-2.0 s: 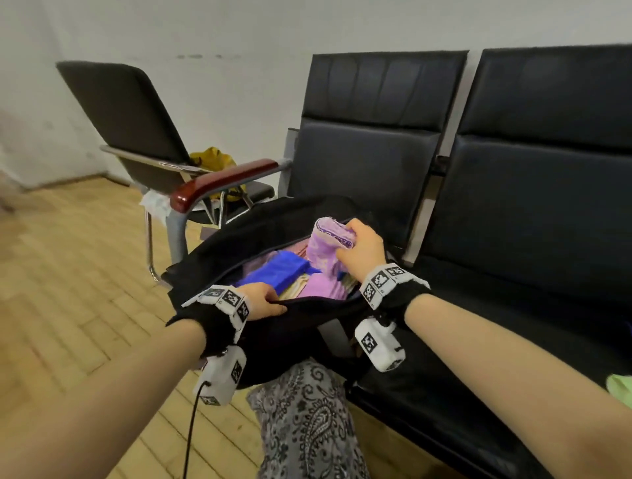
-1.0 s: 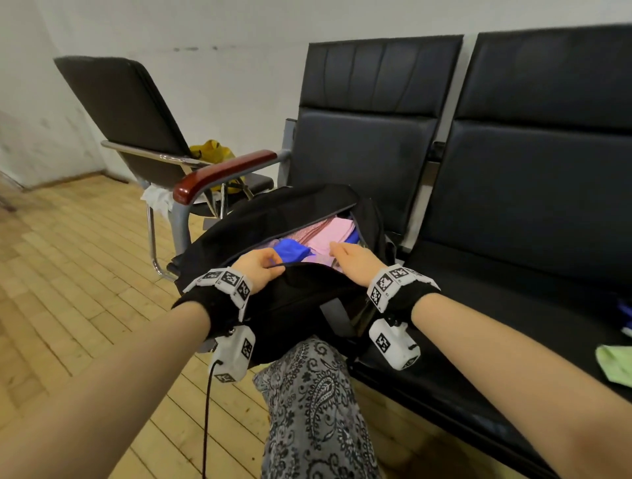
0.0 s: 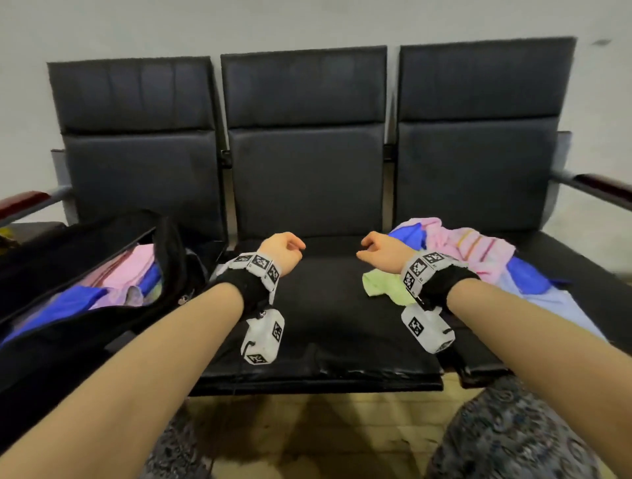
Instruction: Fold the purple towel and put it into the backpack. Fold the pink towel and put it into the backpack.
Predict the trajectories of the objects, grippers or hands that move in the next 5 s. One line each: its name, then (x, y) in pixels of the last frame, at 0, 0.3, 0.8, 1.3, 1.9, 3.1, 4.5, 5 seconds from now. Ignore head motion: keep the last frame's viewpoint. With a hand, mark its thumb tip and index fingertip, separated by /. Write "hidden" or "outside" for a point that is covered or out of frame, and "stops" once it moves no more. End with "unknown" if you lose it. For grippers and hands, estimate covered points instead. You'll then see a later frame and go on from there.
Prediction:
pink striped towel: (469, 249) (469, 249) (467, 255) (416, 233) (309, 234) (235, 287) (284, 310) (283, 311)
left hand: (295, 252)/(305, 249) (337, 265)/(345, 261) (349, 278)/(358, 275) (380, 260)/(372, 237) (250, 212)/(253, 218) (127, 235)/(135, 235) (265, 318)/(263, 323) (266, 317)/(274, 315)
right hand: (357, 254)/(363, 246) (425, 275)/(428, 265) (457, 282)/(472, 276) (411, 205)/(407, 211) (320, 183)/(319, 183) (332, 283)/(334, 274) (303, 314)/(310, 311) (309, 315)/(321, 313)

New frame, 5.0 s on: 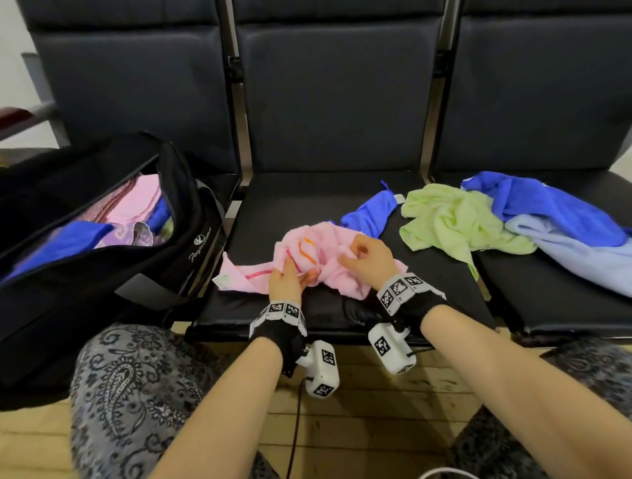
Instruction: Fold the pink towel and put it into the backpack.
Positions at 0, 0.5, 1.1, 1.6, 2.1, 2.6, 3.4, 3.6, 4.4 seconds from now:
pink striped towel: (316, 257) (322, 258) (320, 258) (321, 258) (318, 257) (341, 265) (387, 186) (384, 185) (325, 163)
left hand: (292, 261)/(301, 259) (305, 259)/(308, 268) (340, 269)/(336, 284) (340, 272)/(337, 278) (341, 279)/(344, 273) (328, 236)/(332, 229) (289, 238)/(284, 209) (260, 198)/(258, 196) (182, 2)/outside
right hand: (341, 260)/(356, 260) (359, 268)/(362, 261) (347, 272)/(360, 281) (354, 272)/(355, 283) (349, 264)/(347, 282) (347, 238)/(362, 251) outside outside/(498, 27) (509, 38)/(504, 42)

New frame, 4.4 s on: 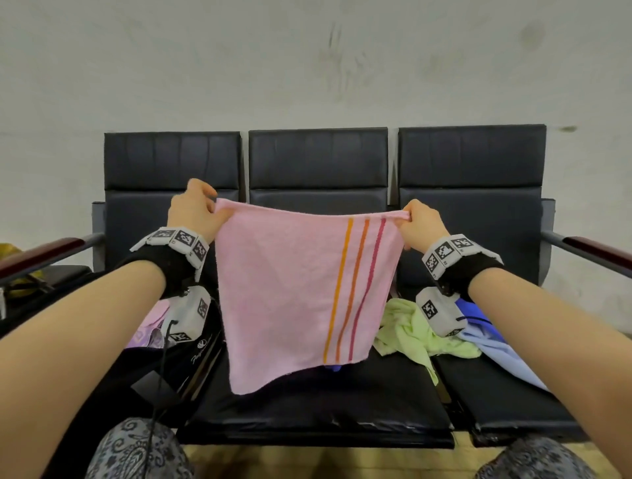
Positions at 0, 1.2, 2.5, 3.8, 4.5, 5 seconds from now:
pink striped towel: (301, 286) (314, 377) (321, 370) (315, 384) (316, 382) (318, 289)
left hand: (227, 206)/(214, 196) (254, 364)/(250, 368) (243, 328)/(246, 333) (255, 353)/(262, 347) (254, 363)/(255, 355) (250, 280)/(249, 276)
right hand: (404, 219)/(403, 220) (384, 361)/(384, 361) (401, 335)/(399, 341) (361, 355)/(367, 353) (366, 355)/(370, 351) (387, 282)/(377, 281)

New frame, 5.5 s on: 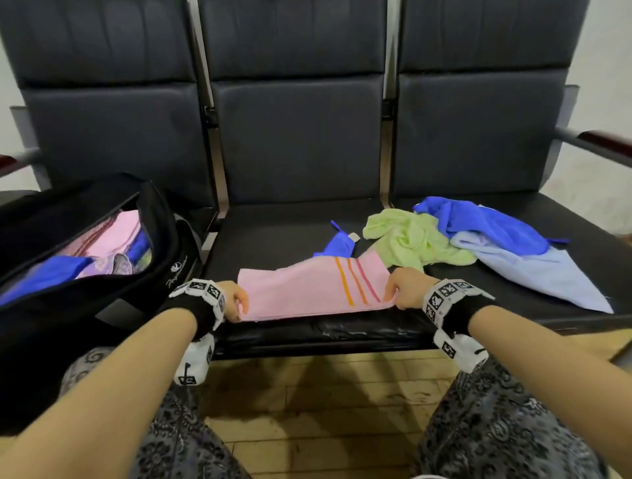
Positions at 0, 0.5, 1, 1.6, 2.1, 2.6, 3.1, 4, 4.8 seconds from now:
pink striped towel: (316, 287) (310, 291) (312, 287) (302, 277) (325, 278) (333, 277) (335, 282) (317, 287) (330, 292)
left hand: (231, 321)/(240, 319) (250, 305)/(226, 297) (247, 282)/(256, 280) (311, 265)/(314, 264) (314, 292)/(303, 272) (328, 282)/(294, 262) (326, 290)/(324, 270) (295, 287)/(293, 286) (298, 311)/(299, 303)
right hand: (400, 304)/(390, 298) (307, 278)/(315, 268) (302, 272)/(309, 255) (296, 239)/(287, 259) (342, 263)/(339, 253) (359, 260)/(358, 258) (365, 280)/(373, 271) (349, 301)/(345, 296) (358, 291)/(359, 292)

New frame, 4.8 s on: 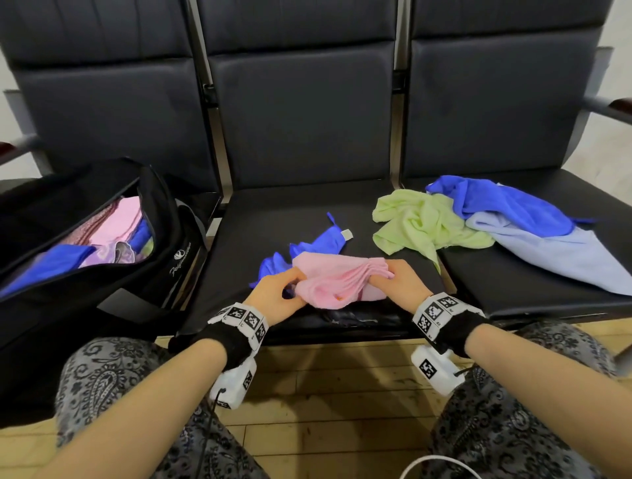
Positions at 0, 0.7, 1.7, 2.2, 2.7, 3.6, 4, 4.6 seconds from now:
pink striped towel: (339, 278) (333, 280) (333, 276) (333, 271) (336, 255) (152, 231) (104, 234) (76, 234)
black backpack: (91, 275) (91, 275) (91, 275) (91, 275) (91, 275) (91, 275) (123, 301) (133, 304)
left hand: (306, 298)/(307, 290) (303, 268)/(291, 275) (317, 263)/(290, 271) (335, 254)/(312, 269) (332, 245)/(323, 216) (147, 252)/(145, 234) outside outside
right hand: (368, 277)/(369, 278) (354, 254)/(359, 265) (333, 263)/(340, 272) (333, 257)/(337, 265) (325, 249)/(317, 195) (127, 214)/(149, 211) (102, 219)/(120, 217) (71, 223)/(92, 232)

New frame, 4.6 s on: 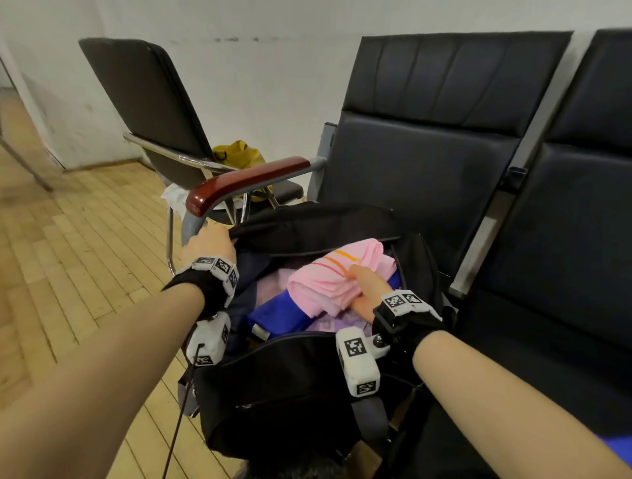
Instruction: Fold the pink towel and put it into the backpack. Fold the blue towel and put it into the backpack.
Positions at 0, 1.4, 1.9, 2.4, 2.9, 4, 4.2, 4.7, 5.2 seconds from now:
pink striped towel: (336, 277) (279, 279) stops
blue towel with white tag: (619, 448) (619, 448) (619, 448) (619, 448) (619, 448) (576, 468) (604, 439) (626, 408) outside
black backpack: (311, 331) (320, 324) (308, 327) (334, 336) stops
left hand: (227, 237)/(221, 239) (239, 219)/(230, 219) (253, 242)/(225, 213) (484, 260)/(461, 242) outside outside outside (611, 396)/(578, 372) (594, 244)/(607, 229)
right hand: (342, 269)/(345, 278) (250, 292)/(254, 284) (349, 227)/(344, 230) (615, 291)/(603, 293) outside outside outside outside outside

